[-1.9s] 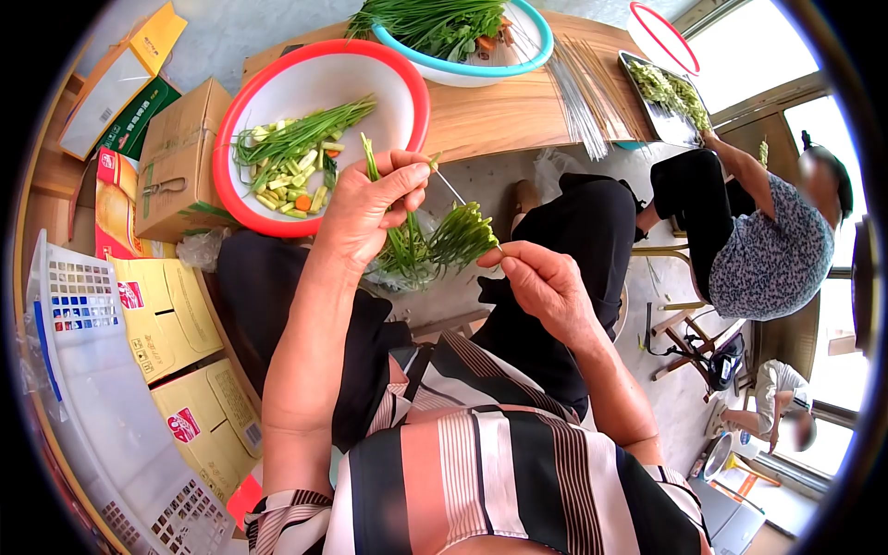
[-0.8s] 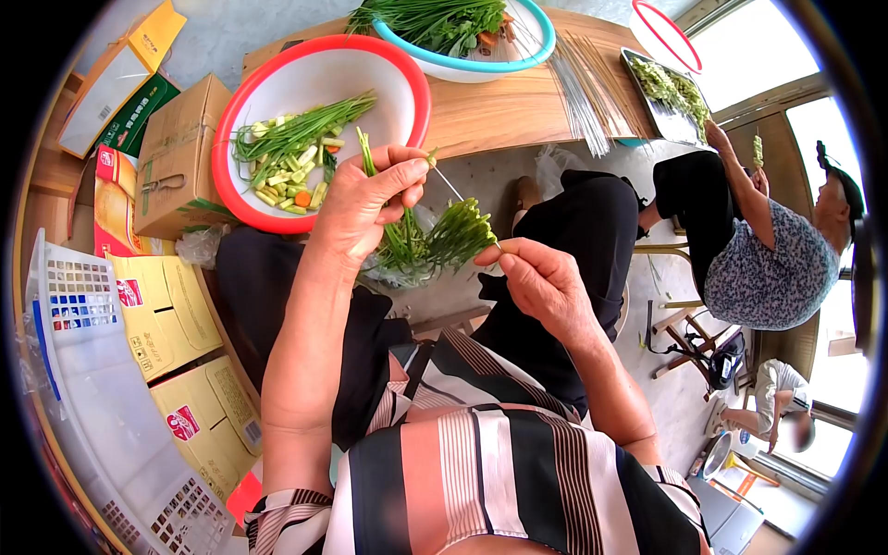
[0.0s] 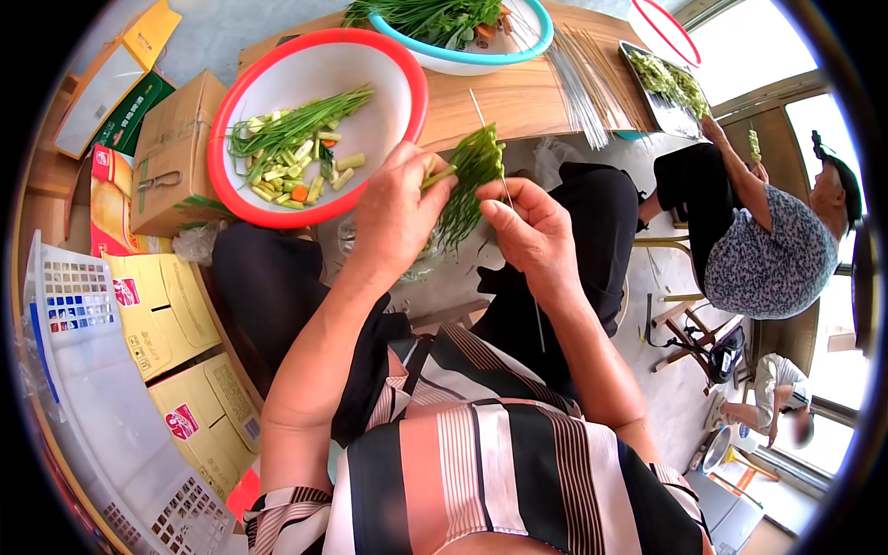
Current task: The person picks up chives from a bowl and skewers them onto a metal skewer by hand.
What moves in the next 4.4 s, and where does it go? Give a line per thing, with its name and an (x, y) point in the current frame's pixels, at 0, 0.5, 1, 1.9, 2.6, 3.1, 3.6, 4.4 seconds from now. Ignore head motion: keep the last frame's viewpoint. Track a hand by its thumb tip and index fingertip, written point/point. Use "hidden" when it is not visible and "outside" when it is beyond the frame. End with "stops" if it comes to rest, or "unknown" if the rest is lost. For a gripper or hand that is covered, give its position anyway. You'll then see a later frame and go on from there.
metal skewer with threaded chives: (484, 153) (492, 134) (496, 132) (467, 210) (469, 212) (470, 216) (469, 213) (474, 135)
small bunch of chives: (425, 201) (440, 214) (430, 210) (401, 211) (401, 211) (398, 214) (405, 222) (456, 206)
left hand: (446, 181)/(440, 173) (464, 177)/(470, 189) (476, 193)/(474, 184) (417, 148)/(427, 143) (418, 151)/(427, 146) (419, 155)/(426, 151) (434, 170)/(441, 167) (467, 202)/(464, 188)
right hand: (488, 203)/(479, 202) (491, 178)/(488, 180) (498, 178)/(493, 181) (502, 249)/(482, 252) (504, 251)/(484, 254) (507, 253)/(486, 258) (504, 251)/(481, 257) (475, 188)/(471, 183)

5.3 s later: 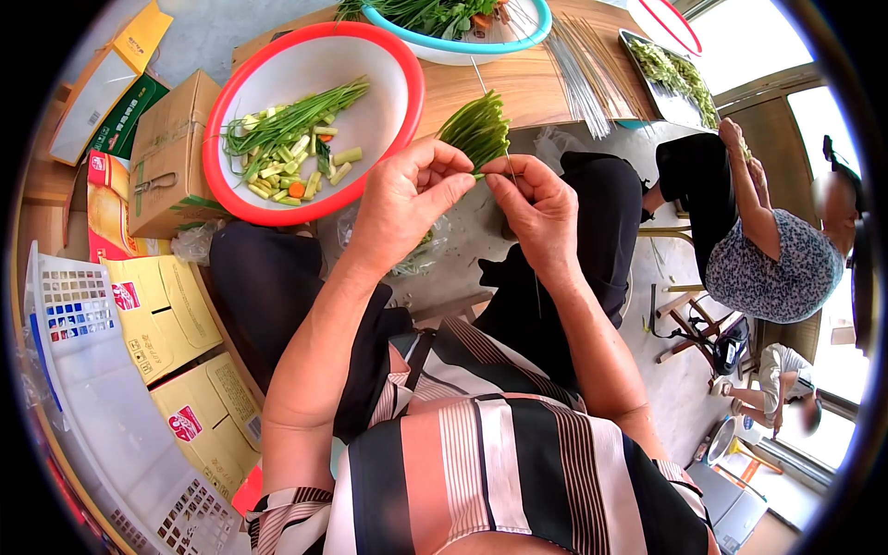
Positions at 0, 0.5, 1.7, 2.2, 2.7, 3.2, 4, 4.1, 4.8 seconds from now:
metal skewer with threaded chives: (488, 125) (477, 129) (464, 201) (465, 201) (463, 198) (458, 194) (463, 178) (468, 173) (463, 186)
small bunch of chives: (441, 201) (444, 205) (398, 198) (398, 198) (405, 193) (406, 190) hidden hidden hidden
left hand: (466, 182)/(466, 174) (470, 184)/(467, 180) (417, 141)/(423, 136) (419, 140)/(422, 134) (419, 141)/(421, 129) (417, 140)/(416, 121) (435, 153)/(444, 138) (434, 146)/(439, 131) (448, 169)/(456, 167)
right hand: (490, 180)/(489, 172) (488, 181)/(492, 174) (501, 241)/(483, 242) (503, 239)/(484, 242) (499, 238)/(480, 241) (494, 237)/(473, 241) (498, 218)/(474, 226) (506, 214)/(482, 225) (519, 226)/(494, 242)

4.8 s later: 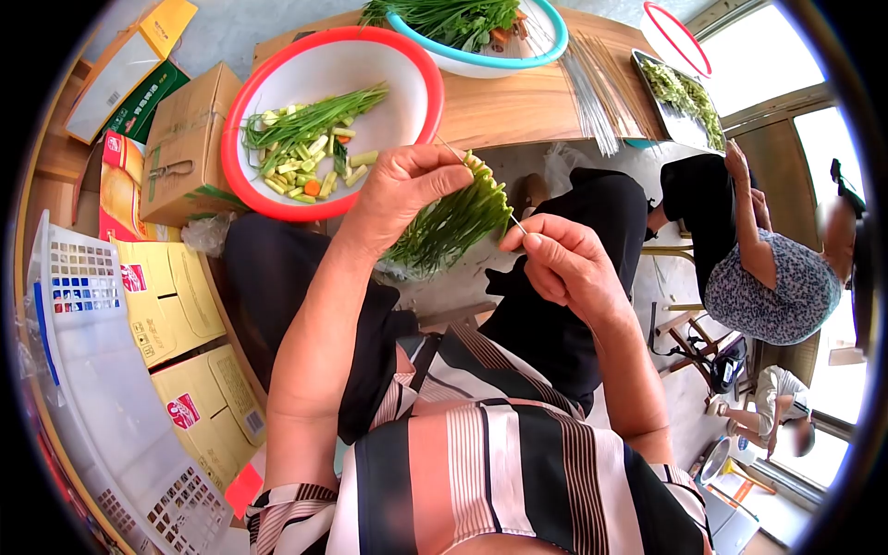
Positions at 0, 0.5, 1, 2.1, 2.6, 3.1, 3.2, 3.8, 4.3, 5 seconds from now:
metal skewer with threaded chives: (483, 191) (473, 209) (488, 212) (543, 170) (539, 168) (535, 180) (536, 178) (542, 167) (563, 200) (493, 227)
large bunch of chives: (316, 115) (316, 115) (316, 115) (316, 115) (317, 111) (320, 39) (329, 75) (353, 92) (423, 177) (410, 215)
left hand: (469, 175)/(476, 173) (483, 217)/(483, 206) (488, 212)/(499, 208) (368, 110)/(367, 86) (373, 105)/(372, 92) (346, 37)/(335, 36) (357, 71)/(349, 68) (376, 77)/(368, 74) (439, 108)/(441, 102) (435, 151)/(441, 149)
right hand: (533, 233)/(508, 246) (516, 236)/(498, 254) (526, 234)/(507, 254) (574, 196)/(561, 207) (567, 197)/(553, 208) (563, 205)/(547, 215) (563, 204)/(546, 214) (568, 196)/(552, 206) (593, 238)/(571, 248) (533, 266)/(509, 275)

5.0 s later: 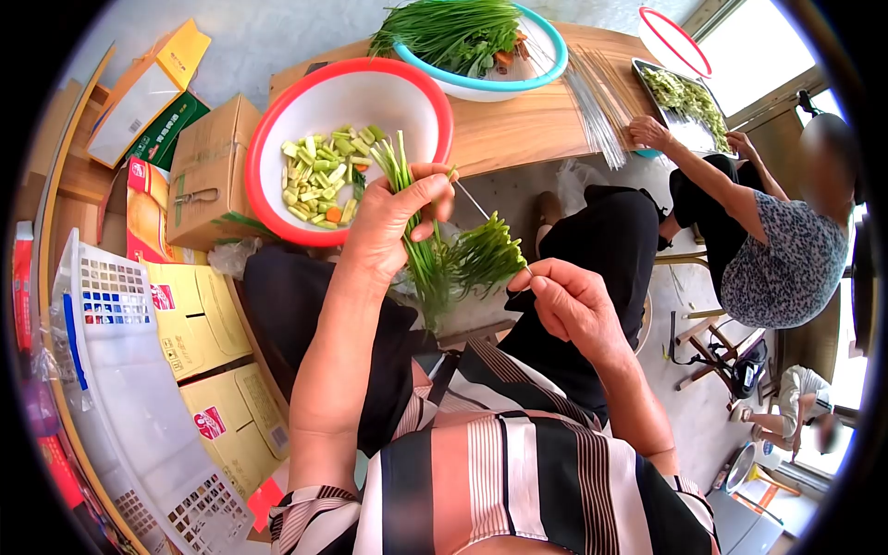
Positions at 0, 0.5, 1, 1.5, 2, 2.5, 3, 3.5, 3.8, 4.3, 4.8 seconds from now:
metal skewer with threaded chives: (499, 246) (504, 246) (501, 247) (503, 248) (504, 250) (497, 233) (529, 179) (515, 159) (531, 162) (524, 173) (515, 240)
large bunch of chives: (419, 239) (431, 240) (429, 241) (428, 239) (425, 241) (440, 253) (448, 256) (459, 267) (434, 232) (461, 247) (449, 231)
left hand: (443, 179)/(448, 177) (448, 181)/(452, 176) (446, 181)/(451, 178) (448, 182)/(451, 177) (450, 186)/(450, 186) (477, 209)/(480, 205) (495, 221)/(493, 220) (510, 230)/(511, 239) (447, 174)/(452, 181) (488, 208)/(492, 198) (456, 177)/(464, 175)

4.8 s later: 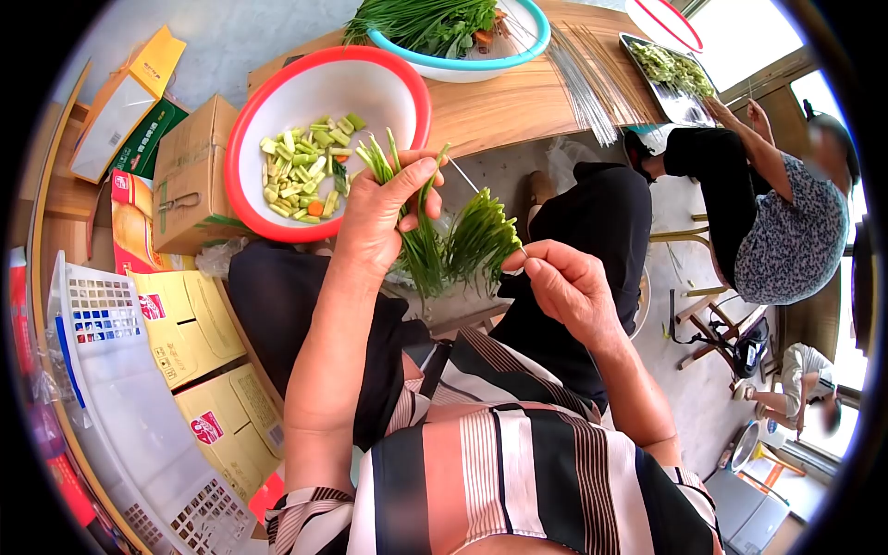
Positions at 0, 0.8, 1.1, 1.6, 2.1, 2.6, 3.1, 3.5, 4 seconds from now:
metal skewer with threaded chives: (494, 225) (489, 229) (487, 226) (509, 165) (508, 138) (501, 142) (503, 141) (521, 146) (483, 217)
large bunch of chives: (413, 222) (412, 223) (414, 228) (434, 228) (432, 237) (439, 248) (435, 244) (407, 231) (400, 227)
left hand: (427, 162)/(436, 159) (427, 164)/(434, 163) (439, 174)/(443, 172) (479, 203)/(475, 205) (464, 182)/(477, 187) (487, 206)/(486, 206) (480, 204)/(480, 202) (438, 178)/(440, 179) (421, 161)/(429, 159)
right hand: (531, 262)/(509, 269) (526, 262)/(506, 271) (526, 261)/(505, 271) (520, 216)/(512, 211) (516, 185)/(513, 187) (508, 195)/(502, 183) (508, 190)/(509, 195) (528, 197)/(525, 200) (518, 259)/(505, 261)

